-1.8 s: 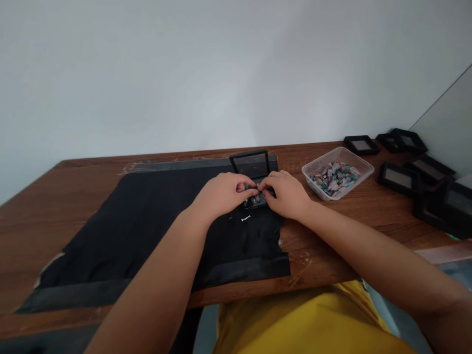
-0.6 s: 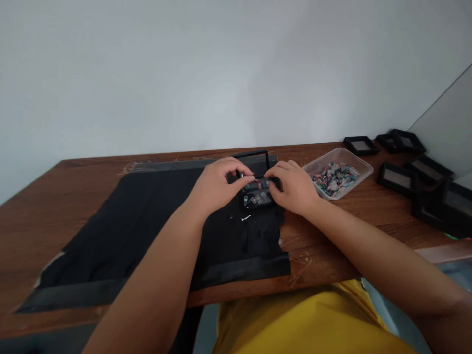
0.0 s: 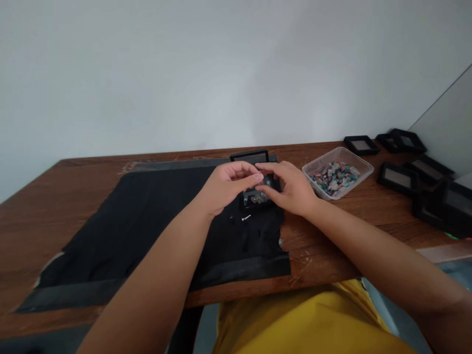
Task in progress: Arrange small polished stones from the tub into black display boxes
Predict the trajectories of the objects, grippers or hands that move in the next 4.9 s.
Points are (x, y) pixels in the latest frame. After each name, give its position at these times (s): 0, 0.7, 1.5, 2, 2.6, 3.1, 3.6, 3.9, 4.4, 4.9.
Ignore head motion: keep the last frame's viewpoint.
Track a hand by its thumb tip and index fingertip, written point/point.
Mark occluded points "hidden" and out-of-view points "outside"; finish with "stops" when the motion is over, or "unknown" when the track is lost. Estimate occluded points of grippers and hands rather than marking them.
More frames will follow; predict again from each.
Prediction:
left hand: (265, 178)/(259, 179) (252, 183)/(258, 180) (240, 183)/(250, 185) (253, 185)/(253, 182) (258, 184)/(254, 180) (246, 185)/(248, 186) (253, 184)/(255, 181) (261, 190)/(261, 184) (259, 187)/(259, 177) (258, 185)/(251, 182)
right hand: (258, 186)/(253, 169) (264, 179)/(265, 166) (264, 187)/(262, 172) (262, 188)/(261, 174) (265, 184)/(264, 170) (265, 190)/(269, 184) (267, 198)/(268, 191) stops

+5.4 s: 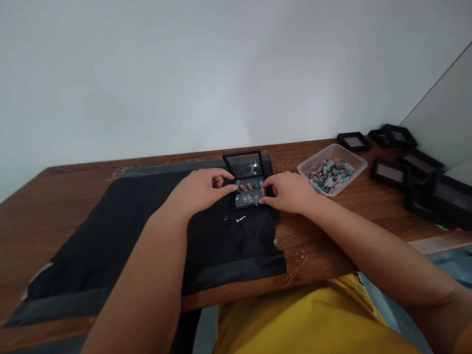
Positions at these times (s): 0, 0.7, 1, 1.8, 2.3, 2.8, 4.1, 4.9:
left hand: (235, 185)/(231, 182) (240, 187)/(236, 186) (238, 189)/(237, 181) (237, 190)/(237, 188) (240, 190)/(235, 190) (245, 191)/(240, 190) (232, 187)/(233, 180) (238, 192)/(237, 190)

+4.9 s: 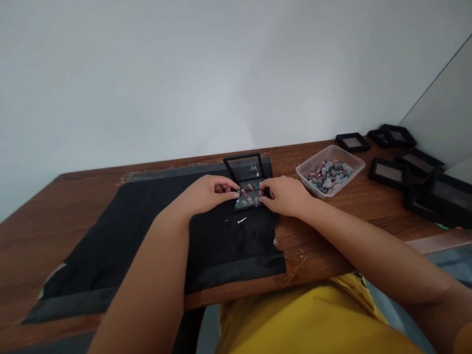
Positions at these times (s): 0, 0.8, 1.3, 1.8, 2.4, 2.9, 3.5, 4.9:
left hand: (239, 194)/(239, 192) (233, 203)/(228, 195) (238, 203)/(230, 199) (239, 198)/(232, 199) (238, 196)/(232, 194) (238, 196)/(233, 195) (238, 197)/(233, 191) (240, 189)/(236, 188)
right hand: (262, 199)/(261, 194) (263, 198)/(261, 186) (265, 193)/(262, 187) (255, 207)/(256, 197) (256, 206)/(256, 198) (257, 202)/(255, 194) (256, 202)/(256, 197) (257, 204)/(257, 205)

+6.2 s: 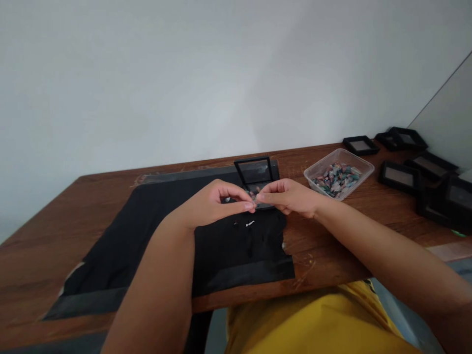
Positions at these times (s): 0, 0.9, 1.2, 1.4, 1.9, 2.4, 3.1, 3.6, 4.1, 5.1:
left hand: (253, 204)/(253, 211) (250, 196)/(248, 205) (247, 188)/(246, 195) (246, 189)/(245, 196) (247, 196)/(245, 201) (248, 192)/(243, 201) (259, 198)/(254, 205) (255, 199)/(256, 199) (258, 202)/(260, 202) (252, 204)/(253, 204)
right hand: (250, 198)/(262, 204) (266, 188)/(271, 194) (273, 205)/(263, 205) (274, 209)/(265, 207) (271, 207)/(262, 206) (266, 204)/(263, 207) (256, 188)/(260, 198) (263, 190)/(264, 194) stops

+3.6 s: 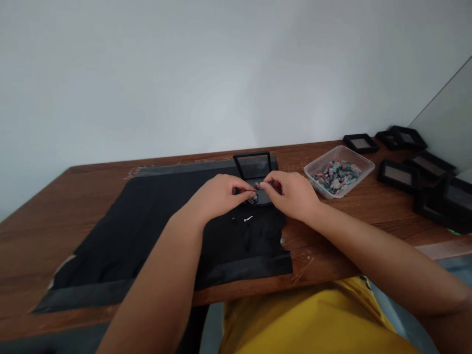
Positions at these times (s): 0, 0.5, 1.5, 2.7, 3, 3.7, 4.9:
left hand: (254, 194)/(254, 195) (256, 197)/(258, 198) (251, 200)/(252, 200) (253, 210)/(252, 204) (252, 209)/(250, 204) (250, 209)/(248, 204) (251, 205)/(247, 201)
right hand: (262, 185)/(264, 189) (262, 185)/(263, 190) (262, 187)/(264, 191) (263, 188)/(264, 191) (263, 187)/(265, 191) (263, 187)/(264, 190) (264, 195)/(265, 198)

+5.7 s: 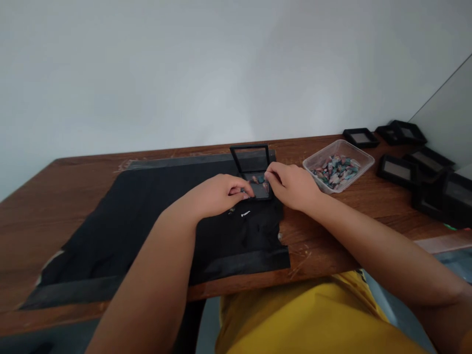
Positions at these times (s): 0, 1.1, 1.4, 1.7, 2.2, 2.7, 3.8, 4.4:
left hand: (248, 195)/(251, 198) (238, 181)/(238, 172) (234, 177)/(240, 174) (237, 181)/(243, 176) (235, 180)/(238, 175) (238, 181)/(239, 175) (240, 196)/(226, 201) (237, 191)/(232, 191)
right hand: (267, 174)/(267, 179) (263, 188)/(264, 192) (271, 166)/(269, 175) (271, 169)/(270, 177) (262, 189)/(260, 192) (261, 192)/(258, 193) (260, 195)/(260, 192) (265, 194)/(263, 193)

